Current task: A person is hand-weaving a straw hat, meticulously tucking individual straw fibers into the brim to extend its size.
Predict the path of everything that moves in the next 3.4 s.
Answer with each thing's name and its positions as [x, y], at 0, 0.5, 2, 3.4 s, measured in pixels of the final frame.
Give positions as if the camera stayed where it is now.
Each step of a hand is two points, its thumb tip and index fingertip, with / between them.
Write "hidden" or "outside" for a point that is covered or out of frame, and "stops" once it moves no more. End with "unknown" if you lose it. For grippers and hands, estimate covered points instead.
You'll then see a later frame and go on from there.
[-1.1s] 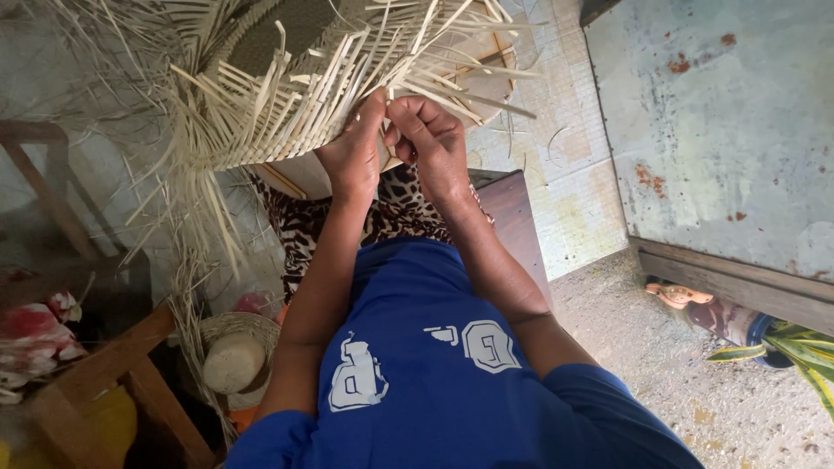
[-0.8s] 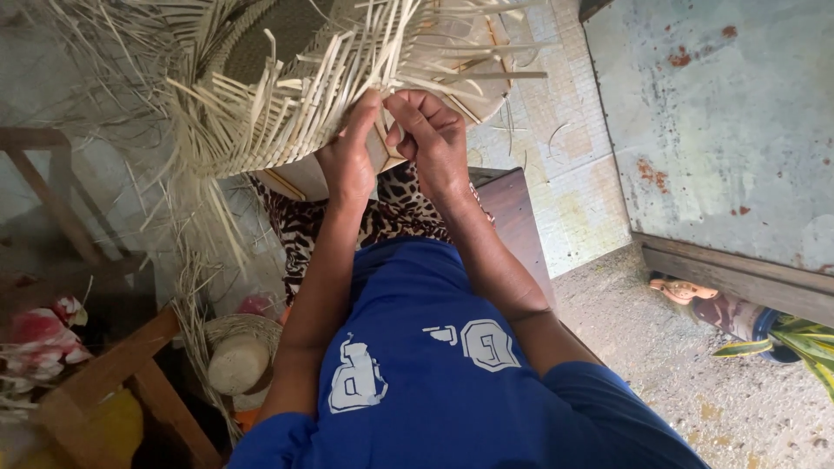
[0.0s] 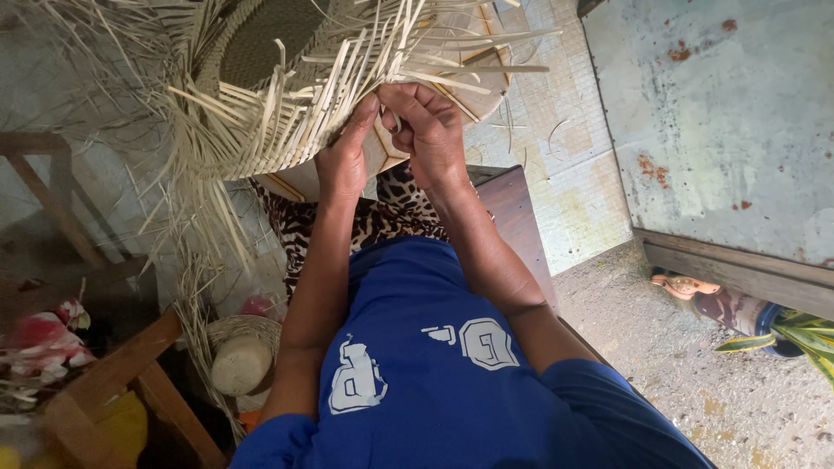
right hand: [387, 91]/[383, 101] [397, 90]/[396, 102] [397, 91]/[401, 107] [391, 91]/[391, 108]

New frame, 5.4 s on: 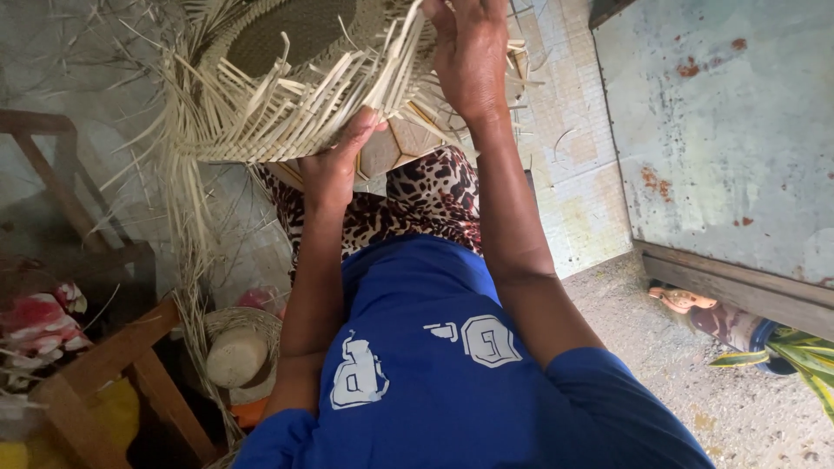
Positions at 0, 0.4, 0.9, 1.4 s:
partly woven straw hat: [300, 65] [287, 52] [295, 55] [303, 53]
left hand: [372, 128]/[366, 111] [367, 114]/[361, 105] [376, 104]/[364, 93] [385, 96]/[379, 88]
right hand: outside outside [394, 69]/[395, 46] [422, 63]/[422, 72]

